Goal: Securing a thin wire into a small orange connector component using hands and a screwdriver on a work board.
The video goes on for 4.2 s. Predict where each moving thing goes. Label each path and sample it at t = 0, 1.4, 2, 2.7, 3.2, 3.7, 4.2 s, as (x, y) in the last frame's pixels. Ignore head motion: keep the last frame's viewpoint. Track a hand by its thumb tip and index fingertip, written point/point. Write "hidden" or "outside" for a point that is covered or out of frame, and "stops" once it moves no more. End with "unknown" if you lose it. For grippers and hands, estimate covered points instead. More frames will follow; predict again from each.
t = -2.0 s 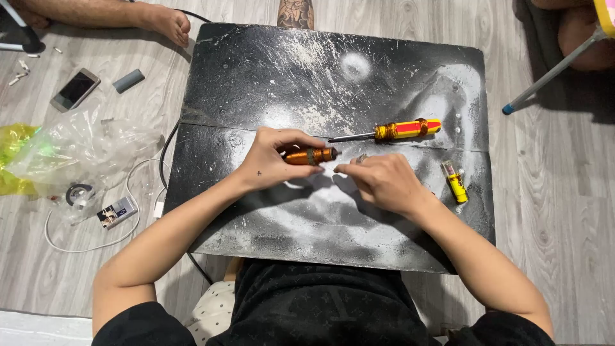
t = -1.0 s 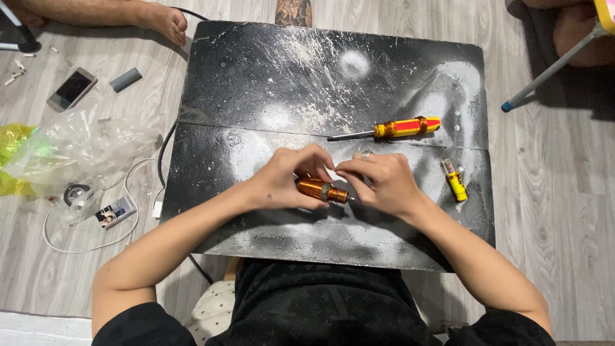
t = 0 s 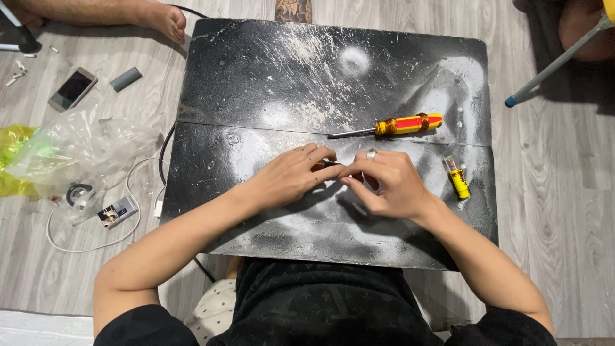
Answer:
left hand: (327, 178)/(340, 164) (335, 166)/(337, 167) (335, 170)/(340, 167) (329, 164)/(329, 166) (329, 160)/(332, 157) (337, 175)/(337, 171) (330, 172)/(329, 168)
right hand: (347, 176)/(344, 177) (350, 163)/(346, 162) (350, 161)/(347, 162) (348, 171)/(344, 173) (353, 165)/(351, 167) (333, 181)/(332, 171) (343, 170)/(334, 176)

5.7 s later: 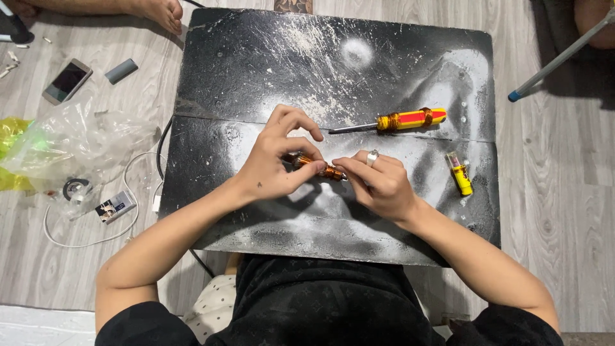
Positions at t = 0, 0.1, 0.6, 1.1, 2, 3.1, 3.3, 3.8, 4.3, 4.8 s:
left hand: (324, 160)/(318, 162) (323, 163)/(319, 163) (322, 154)/(322, 159) (325, 149)/(320, 151) (320, 156)/(319, 160) (320, 147)/(322, 151) (319, 150)/(319, 155) (322, 163)/(318, 162) (327, 159)/(327, 157) (325, 169)/(319, 167)

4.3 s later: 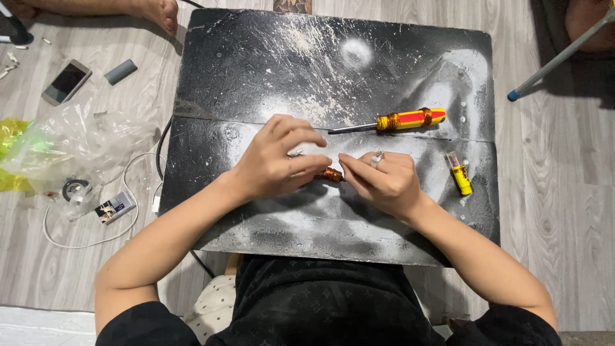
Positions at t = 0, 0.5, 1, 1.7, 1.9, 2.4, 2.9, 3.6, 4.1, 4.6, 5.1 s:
thin copper wire: hidden hidden (332, 156) (352, 147) (359, 145) (339, 163) (346, 154) (358, 133) (350, 173) (345, 164) (347, 132)
left hand: (327, 160)/(328, 157) (325, 169)/(319, 167) (323, 159)/(320, 158) (327, 161)/(331, 149) (331, 167)/(337, 154) (333, 169)/(338, 162) (319, 147)/(325, 152) (294, 123)/(301, 123) (340, 169)/(344, 168) (315, 145)/(319, 153) (296, 112)/(298, 117)
right hand: (349, 160)/(344, 160) (347, 163)/(342, 162) (347, 156)/(341, 155) (377, 134)/(371, 139) (386, 126)/(381, 134) (346, 163)/(344, 168) (374, 155)/(372, 156) (423, 130)/(423, 120) (356, 175)/(360, 177) (366, 169)/(371, 176) (394, 147)/(403, 153)

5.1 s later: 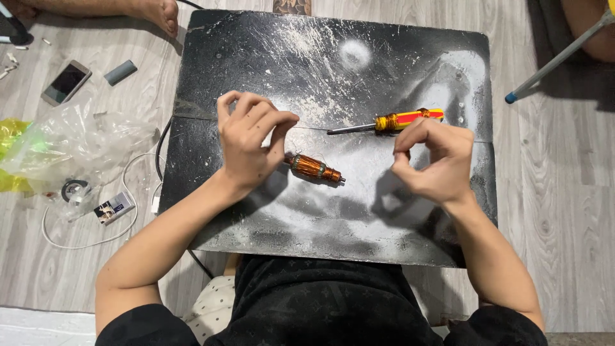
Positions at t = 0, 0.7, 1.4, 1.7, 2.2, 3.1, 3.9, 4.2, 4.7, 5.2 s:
thin copper wire: (346, 133) (345, 176) (345, 166) (349, 146) (356, 134) (340, 153) (339, 166) stops
left hand: (295, 113)/(297, 118) (332, 162)/(355, 150) (315, 162)/(316, 162) (300, 145)/(304, 148) (291, 125)/(294, 134) (322, 151)/(324, 151) (332, 167)/(336, 151) (332, 170)/(338, 160) (335, 169)/(338, 162) (338, 175)/(334, 166)
right hand: (392, 148)/(400, 154) (349, 176)/(350, 179) (366, 169)/(373, 174) (388, 156)/(395, 165) (412, 137)/(417, 145) (366, 155)/(359, 160) (346, 164)/(344, 168) (345, 163)/(342, 167) (344, 166)/(341, 154) (345, 164)/(339, 168)

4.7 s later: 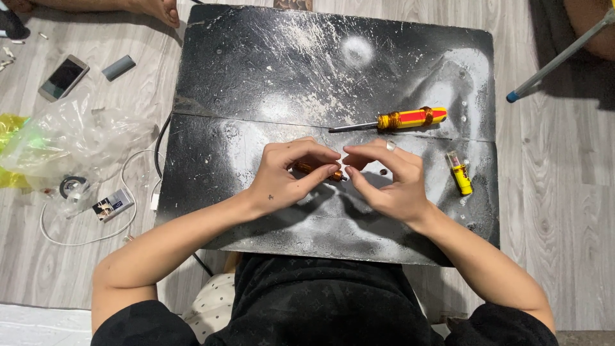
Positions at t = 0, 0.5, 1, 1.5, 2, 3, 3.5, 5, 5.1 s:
left hand: (336, 167)/(340, 159) (340, 172)/(336, 164) (332, 175)/(336, 158) (332, 169)/(336, 169) (333, 179)/(339, 178) (329, 165)/(338, 174) (337, 175)/(334, 173) (336, 180)/(335, 144) (337, 180)/(337, 153)
right hand: (346, 163)/(344, 151) (347, 161)/(341, 166) (345, 168)/(344, 174) (349, 164)/(348, 165) (349, 174)/(347, 183) (350, 162)/(350, 164) (342, 172)/(343, 172) (350, 161)/(374, 162) (346, 164)/(371, 164)

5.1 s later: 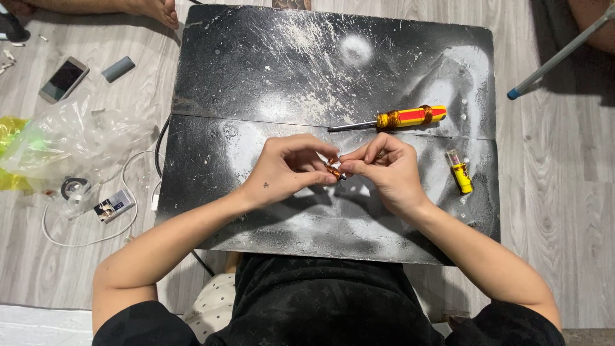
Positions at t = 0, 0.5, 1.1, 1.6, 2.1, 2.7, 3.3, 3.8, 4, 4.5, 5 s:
thin copper wire: (336, 163) (334, 166) (333, 160) (333, 165) (335, 157) (326, 148) (340, 137) (333, 158) (334, 150) (334, 146) (340, 164)
left hand: (336, 180)/(335, 153) (330, 172)/(323, 161) (319, 151)/(327, 152) (326, 158)/(328, 154) (319, 142)/(323, 144) (300, 120)/(305, 129) (314, 142)/(318, 137) (322, 156)/(328, 155) (312, 141)/(315, 146) (304, 141)/(302, 150) (330, 163)/(338, 156)
right hand: (345, 164)/(370, 164) (344, 164)/(368, 166) (347, 160)/(373, 162) (342, 165)/(366, 154) (368, 161)/(347, 168) (357, 168)/(349, 171) (364, 138)/(359, 134) (346, 162)/(339, 162) (360, 149)/(355, 149) (358, 153)/(360, 146) (343, 173)/(342, 166)

